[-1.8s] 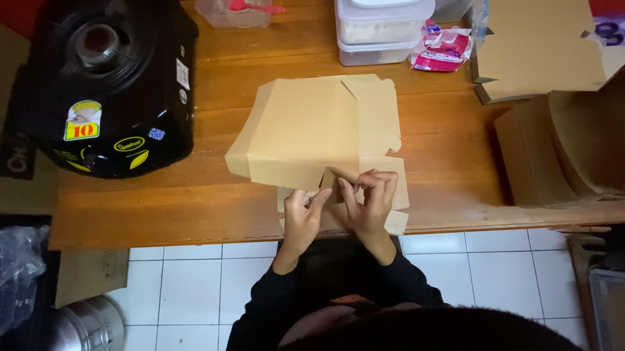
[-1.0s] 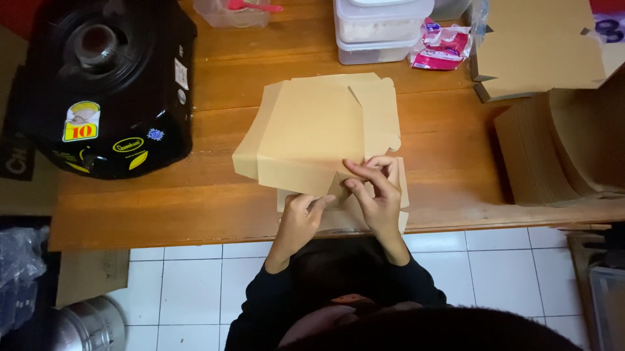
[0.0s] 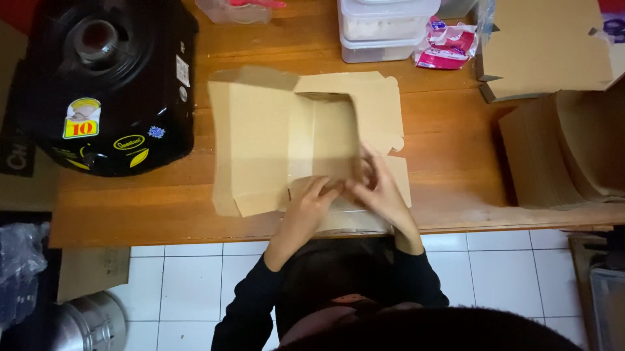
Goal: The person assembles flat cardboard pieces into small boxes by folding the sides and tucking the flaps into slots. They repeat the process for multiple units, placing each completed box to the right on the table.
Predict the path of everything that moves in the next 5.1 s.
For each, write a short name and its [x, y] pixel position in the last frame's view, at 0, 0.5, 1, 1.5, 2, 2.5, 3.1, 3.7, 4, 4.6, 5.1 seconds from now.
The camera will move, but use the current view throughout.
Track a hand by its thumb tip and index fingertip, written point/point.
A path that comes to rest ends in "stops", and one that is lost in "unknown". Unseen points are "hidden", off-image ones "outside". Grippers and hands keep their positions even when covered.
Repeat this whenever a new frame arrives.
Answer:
brown cardboard folding box: [291, 146] [288, 144] [295, 159] [300, 154] [302, 154] [301, 153] [303, 153] [310, 128] [303, 135] [295, 140] [289, 137]
left hand: [330, 195]/[340, 190] [321, 183]/[331, 180] [330, 179]/[330, 172] [330, 175]/[333, 168] [331, 177]/[330, 171] [328, 179]/[328, 165] [330, 180]/[330, 160] [310, 171]/[299, 152] [298, 166]/[280, 146] [313, 181]/[290, 176] [286, 167]/[260, 154]
right hand: [341, 182]/[356, 135] [368, 183]/[356, 147] [347, 180]/[369, 153] [351, 169]/[386, 165] [349, 166]/[369, 161] [345, 167]/[352, 174] [341, 167]/[351, 175] [314, 191]/[335, 184] [332, 206]/[328, 191] [326, 182]/[361, 143] [356, 235]/[321, 179]

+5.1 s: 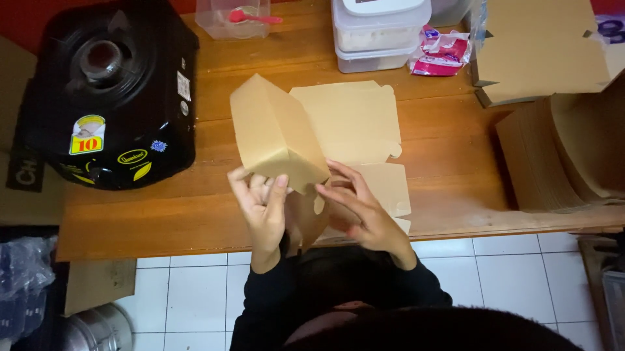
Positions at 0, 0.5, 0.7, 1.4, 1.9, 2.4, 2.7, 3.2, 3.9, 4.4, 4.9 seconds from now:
brown cardboard folding box: [283, 148] [306, 140] [309, 137] [310, 139] [311, 142] [320, 157] [345, 163] [334, 145] [276, 146] [293, 143] [288, 139]
left hand: [281, 177]/[256, 165] [308, 184]/[292, 177] [311, 184]/[296, 179] [306, 185]/[290, 179] [319, 188]/[306, 175] [356, 198]/[358, 175] [352, 251]/[352, 214] [332, 210]/[331, 211] [327, 185]/[323, 191] [322, 193]/[323, 192] [320, 191]/[317, 181]
right hand: [350, 243]/[316, 188] [335, 188]/[350, 186] [339, 182]/[351, 184] [333, 190]/[345, 186] [336, 181]/[346, 182] [361, 180]/[384, 155] [405, 152]/[411, 142] [365, 202]/[374, 208] [345, 187]/[344, 185] [340, 188]/[346, 188] [328, 190]/[334, 190]

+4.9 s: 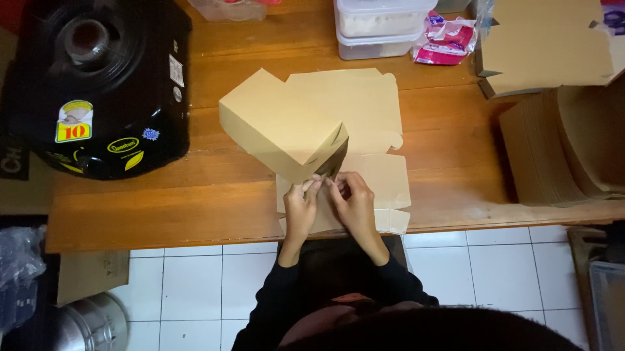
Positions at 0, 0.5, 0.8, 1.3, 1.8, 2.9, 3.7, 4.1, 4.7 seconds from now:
brown cardboard folding box: [286, 130] [288, 131] [286, 131] [292, 119] [303, 115] [328, 117] [327, 122] [311, 148] [279, 158]
left hand: [319, 183]/[316, 173] [319, 180]/[315, 174] [318, 180]/[315, 174] [318, 178]/[322, 172] [319, 177]/[328, 169] [320, 184]/[320, 189] [341, 186]/[336, 187] [313, 221]/[315, 201] [344, 183]/[344, 181]
right hand: [327, 182]/[334, 183] [329, 180]/[336, 182] [327, 179]/[333, 180] [323, 180]/[331, 177] [327, 181]/[328, 174] [329, 178]/[332, 184] [347, 180]/[355, 175] [375, 162]/[369, 155] [346, 207]/[341, 184]

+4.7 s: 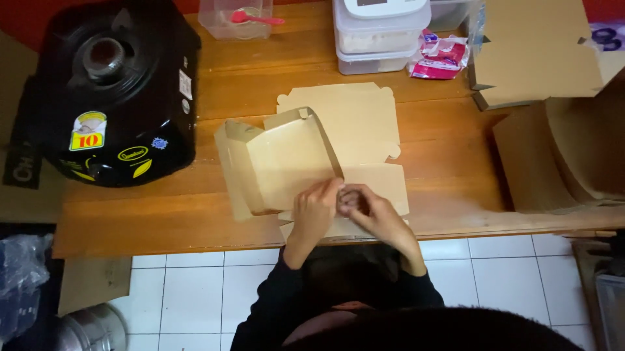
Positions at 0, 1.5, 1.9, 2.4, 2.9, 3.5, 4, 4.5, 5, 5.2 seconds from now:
left hand: [343, 187]/[343, 186] [336, 165]/[337, 161] [337, 167]/[339, 163] [336, 164]/[340, 158] [337, 175]/[344, 159] [332, 188]/[332, 187] [336, 182]/[334, 182] [336, 186]/[333, 186] [343, 184]/[342, 182] [340, 185]/[341, 184]
right hand: [345, 211]/[340, 189] [344, 166]/[345, 173] [343, 166]/[347, 177] [345, 171]/[346, 169] [344, 171]/[346, 166] [343, 181]/[345, 182] [345, 177]/[342, 183] [347, 184]/[343, 189] [356, 184]/[349, 177] [353, 184]/[349, 177]

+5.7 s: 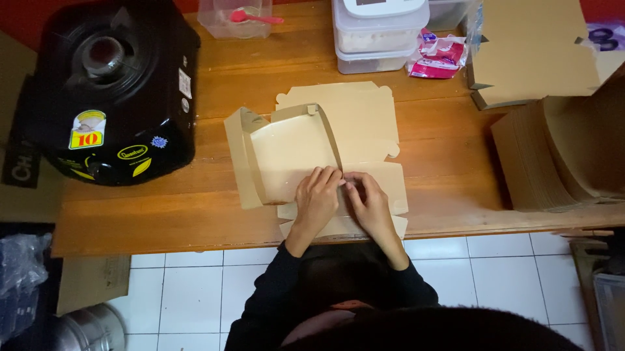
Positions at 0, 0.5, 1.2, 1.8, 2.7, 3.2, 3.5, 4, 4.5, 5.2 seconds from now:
brown cardboard folding box: [284, 157] [283, 156] [328, 186] [335, 194] [336, 203] [329, 207] [329, 208] [335, 213] [326, 197] [327, 171]
left hand: [341, 180]/[341, 178] [342, 177]/[337, 184] [255, 138]/[260, 106] [279, 147]/[291, 124] [300, 145]/[296, 132] [296, 142]/[297, 137] [287, 144]/[293, 144] [293, 142]/[302, 143] [272, 147]/[280, 149] [279, 148]/[278, 137]
right hand: [349, 185]/[345, 177] [350, 180]/[347, 168] [398, 130]/[385, 123] [386, 151]/[373, 112] [352, 145]/[359, 139] [363, 137]/[357, 134] [372, 133]/[355, 128] [361, 141]/[351, 144] [379, 133]/[365, 144] [367, 146]/[364, 136]

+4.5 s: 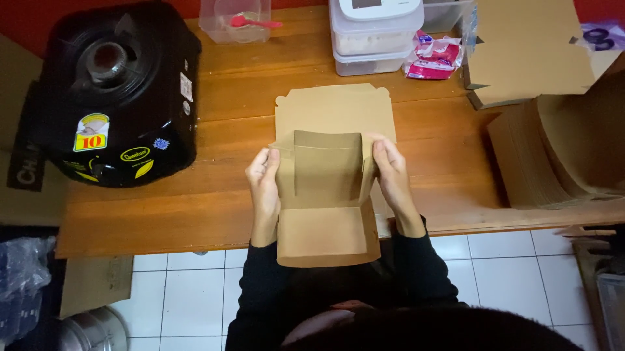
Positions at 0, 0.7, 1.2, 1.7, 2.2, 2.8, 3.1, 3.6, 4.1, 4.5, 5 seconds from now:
brown cardboard folding box: [326, 200] [327, 174] [327, 167] [328, 173] [350, 157] [421, 108] [358, 117] [338, 161] [454, 118] [454, 121] [458, 126]
left hand: [273, 151]/[281, 153] [279, 152]/[279, 141] [274, 154]/[271, 155] [280, 165]/[280, 155] [310, 159]/[298, 130] [354, 142]/[341, 124] [298, 156]/[292, 148] [307, 169]/[283, 152] [393, 166]/[391, 132] [413, 164]/[399, 134] [333, 244]/[335, 211]
right hand: [377, 136]/[363, 147] [365, 149]/[362, 139] [380, 155]/[376, 141] [367, 153]/[379, 142] [394, 156]/[400, 131] [453, 139]/[492, 108] [396, 143]/[411, 125] [387, 170]/[384, 138] [499, 147]/[516, 122] [491, 144]/[506, 122] [371, 217]/[400, 193]

